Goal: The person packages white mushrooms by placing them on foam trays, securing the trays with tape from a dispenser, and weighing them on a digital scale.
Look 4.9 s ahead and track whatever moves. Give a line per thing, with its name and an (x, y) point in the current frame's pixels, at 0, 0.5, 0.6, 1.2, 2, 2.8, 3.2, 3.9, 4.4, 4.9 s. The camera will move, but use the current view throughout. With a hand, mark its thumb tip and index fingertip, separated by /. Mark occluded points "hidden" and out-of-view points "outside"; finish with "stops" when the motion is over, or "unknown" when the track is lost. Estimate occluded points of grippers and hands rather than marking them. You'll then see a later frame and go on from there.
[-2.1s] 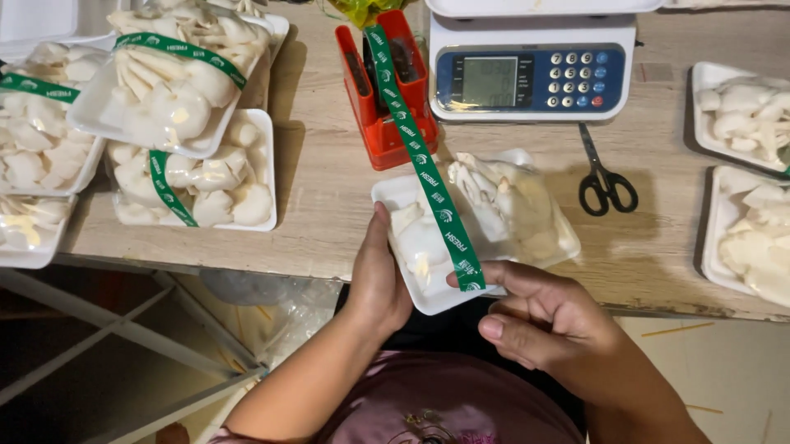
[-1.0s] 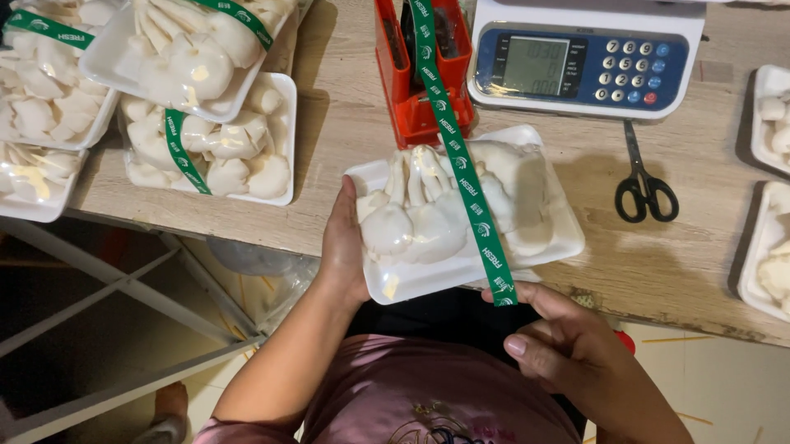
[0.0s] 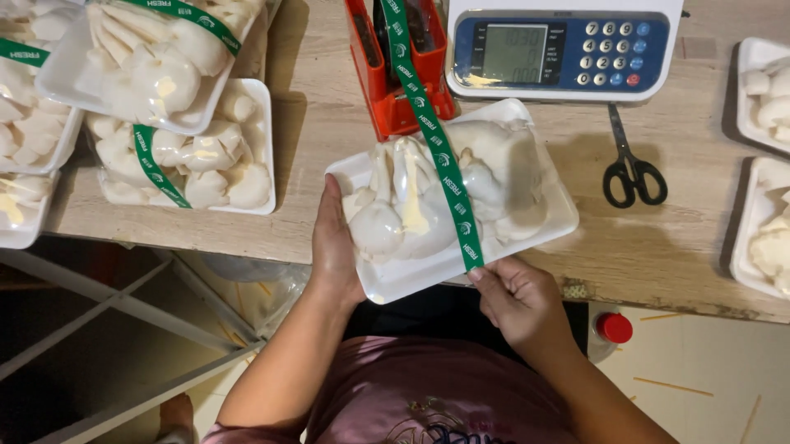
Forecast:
wrapped foam tray of white mushrooms: (449, 201) (445, 200) (448, 207) (447, 212) (453, 223) (453, 216) (452, 218) (457, 221) (464, 227) (448, 239)
strip of green printed tape: (449, 179) (450, 183) (450, 187) (457, 182) (464, 193) (464, 189) (464, 191) (469, 201) (467, 196) (485, 222)
left hand: (331, 174)/(389, 164) (328, 157)/(388, 156) (329, 158)/(389, 157) (327, 158)/(396, 163) (337, 161)/(405, 169) (338, 160)/(405, 166) (338, 160)/(404, 168) (344, 170)/(408, 178) (340, 179)/(408, 178) (349, 238)/(395, 199)
right hand: (476, 274)/(465, 284) (525, 224)/(526, 224) (480, 136)/(480, 132) (420, 99)/(421, 115) (425, 111)/(431, 128) (425, 110)/(433, 127) (426, 110)/(434, 127) (415, 141)/(425, 156) (434, 150)/(436, 162) (460, 177)/(464, 181)

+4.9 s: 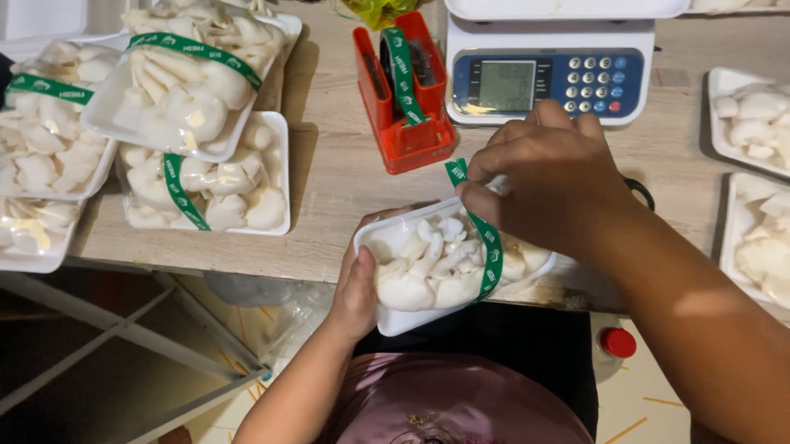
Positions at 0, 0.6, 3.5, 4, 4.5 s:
wrapped foam tray of white mushrooms: (451, 259) (460, 283) outside stops
wrapped foam tray of white mushrooms: (737, 6) (737, 6) outside outside outside
strip of green printed tape: (488, 237) (504, 272) outside stops
left hand: (366, 250)/(405, 216) (376, 277)/(419, 238) unknown
right hand: (464, 195)/(468, 199) (499, 218)/(487, 237) outside outside outside

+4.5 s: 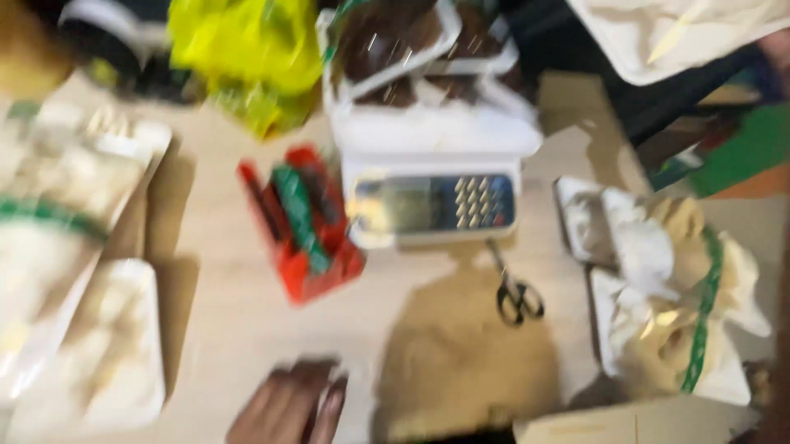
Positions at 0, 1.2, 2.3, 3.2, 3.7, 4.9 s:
wrapped foam tray of white mushrooms: (679, 27) (376, 396) (385, 387) (364, 374) (365, 365) (388, 373)
strip of green printed tape: hidden (310, 228) (410, 369) (398, 383) (416, 395) (374, 341)
left hand: (335, 387)/(334, 366) (321, 305)/(306, 292) (268, 407)/(302, 389) (240, 406)/(294, 359) (239, 400)/(290, 350) (261, 388)/(321, 359)
right hand: outside (316, 254)/(322, 260) outside outside outside (410, 435)/(400, 440)

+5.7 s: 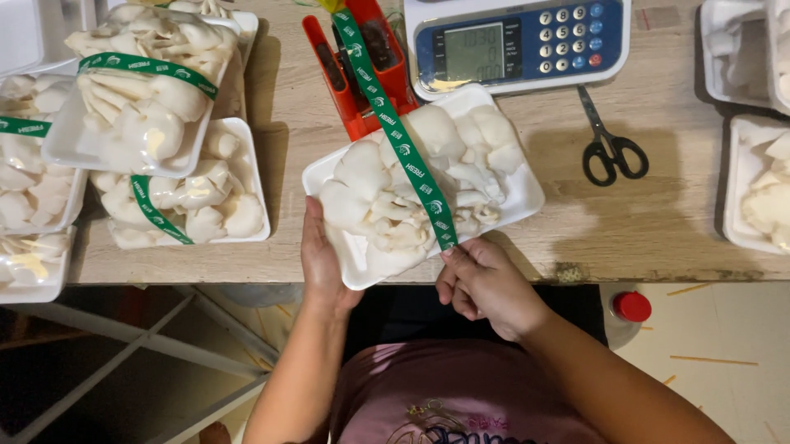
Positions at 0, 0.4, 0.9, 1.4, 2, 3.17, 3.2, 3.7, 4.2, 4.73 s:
wrapped foam tray of white mushrooms: (422, 185) (418, 189) (420, 194) (416, 195) (426, 214) (416, 223) (416, 223) (423, 226) (437, 251) (458, 245)
strip of green printed tape: (417, 173) (430, 170) (436, 163) (433, 164) (448, 180) (444, 189) (445, 189) (444, 197) (481, 249) (485, 233)
left hand: (309, 184)/(364, 169) (312, 198)/(360, 179) (313, 194)/(363, 182) (312, 194)/(358, 183) (318, 207)/(369, 200) (318, 214)/(366, 204) (318, 214)/(366, 204) (319, 222)/(366, 208) (326, 253)/(351, 202) (334, 224)/(377, 205)
right hand: (445, 249)/(435, 268) (589, 229)/(576, 217) (411, 89)/(396, 95) (413, 116)/(389, 111) (409, 109)/(394, 103) (391, 118)/(398, 126) (392, 117)/(398, 125) (395, 115)/(398, 122) (467, 155)/(467, 153) (546, 374)/(510, 266)

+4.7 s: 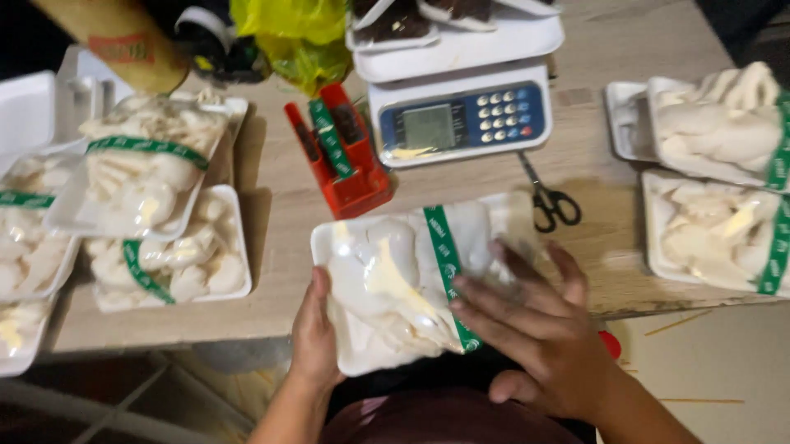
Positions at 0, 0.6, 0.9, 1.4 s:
wrapped foam tray of white mushrooms: (426, 284) (689, 103) outside (635, 15)
strip of green printed tape: (448, 271) (736, 99) outside outside
left hand: (316, 272)/(356, 255) (376, 278)/(393, 237) (388, 277)/(408, 260) (411, 281)/(429, 283)
right hand: (501, 387)/(466, 297) outside outside (651, 15)/(663, 19)

